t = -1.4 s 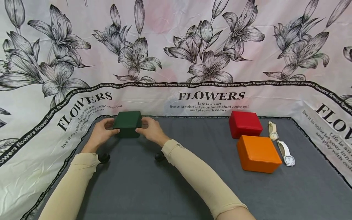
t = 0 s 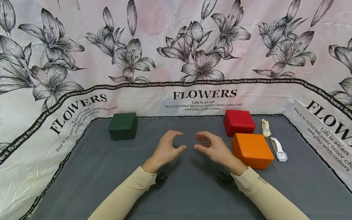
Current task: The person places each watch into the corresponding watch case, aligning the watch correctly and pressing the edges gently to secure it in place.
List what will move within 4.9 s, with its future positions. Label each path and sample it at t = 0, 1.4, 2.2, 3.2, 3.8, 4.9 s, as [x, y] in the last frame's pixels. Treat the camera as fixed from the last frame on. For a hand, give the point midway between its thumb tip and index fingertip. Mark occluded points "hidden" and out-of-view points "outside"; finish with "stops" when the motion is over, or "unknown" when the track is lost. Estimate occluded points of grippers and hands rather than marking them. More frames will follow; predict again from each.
orange watch box: [253, 150] [253, 150] [252, 148] [252, 147] [243, 146] [222, 144]
left hand: [187, 140] [234, 147] [241, 150] [243, 150] [235, 148] [213, 147]
right hand: [198, 141] [252, 139] [262, 150] [263, 149] [256, 146] [234, 145]

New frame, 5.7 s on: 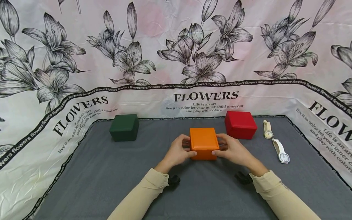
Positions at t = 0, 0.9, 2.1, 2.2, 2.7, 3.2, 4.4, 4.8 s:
orange watch box: [204, 143] [191, 140] stops
left hand: [196, 146] [185, 143] [185, 146] stops
right hand: [215, 143] [203, 140] [202, 141] [202, 141] [202, 141] [201, 141] [200, 142] [199, 143]

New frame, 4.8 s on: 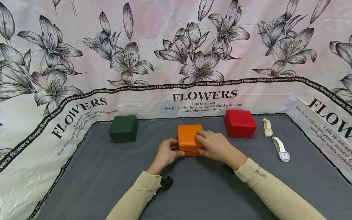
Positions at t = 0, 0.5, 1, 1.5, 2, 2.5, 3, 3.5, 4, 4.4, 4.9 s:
orange watch box: [190, 141] [191, 140] [191, 139] [191, 138] [191, 139] [191, 137] [190, 135] stops
left hand: [185, 147] [185, 147] [185, 146] [185, 146] [184, 146] [184, 147] [184, 147] [185, 146] [185, 146] [185, 144] [193, 140]
right hand: [198, 143] [200, 145] [200, 143] [201, 141] [201, 133] [199, 121] [198, 113] [198, 111] [204, 111] [220, 120] [246, 128]

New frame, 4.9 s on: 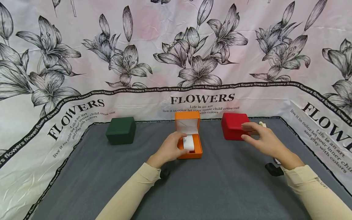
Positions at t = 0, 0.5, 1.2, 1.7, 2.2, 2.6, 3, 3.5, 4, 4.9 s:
white watch with square silver face: [277, 161] [277, 161] [277, 153] [276, 151] [277, 154] [275, 156] [270, 155] [245, 149] [217, 143] [199, 143]
right hand: [243, 131] [263, 137] [271, 143] [274, 146] [275, 150] [273, 151] [267, 149] [243, 146] [218, 142] [200, 139]

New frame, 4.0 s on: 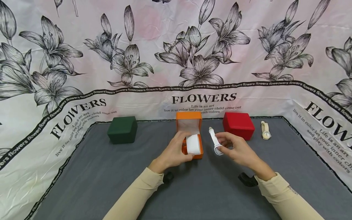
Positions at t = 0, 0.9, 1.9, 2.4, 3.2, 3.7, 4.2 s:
white watch with square silver face: [216, 142] [199, 142] [197, 141] [195, 140] [194, 138] stops
white watch cushion: [193, 145] [192, 148] [188, 143] [187, 142] [187, 140] stops
left hand: [195, 144] [195, 146] [191, 141] [191, 141] [189, 139] stops
right hand: [219, 142] [201, 139] [195, 141] stops

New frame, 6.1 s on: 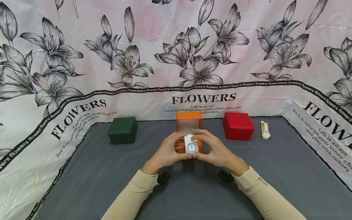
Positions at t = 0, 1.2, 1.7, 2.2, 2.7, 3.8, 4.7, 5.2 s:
left hand: [193, 144] [193, 149] [192, 147] [191, 144] [190, 143] [190, 142] [185, 145] [184, 147]
right hand: [194, 147] [193, 146] [194, 145] [195, 145] [195, 144] [195, 144] [202, 123] [198, 115]

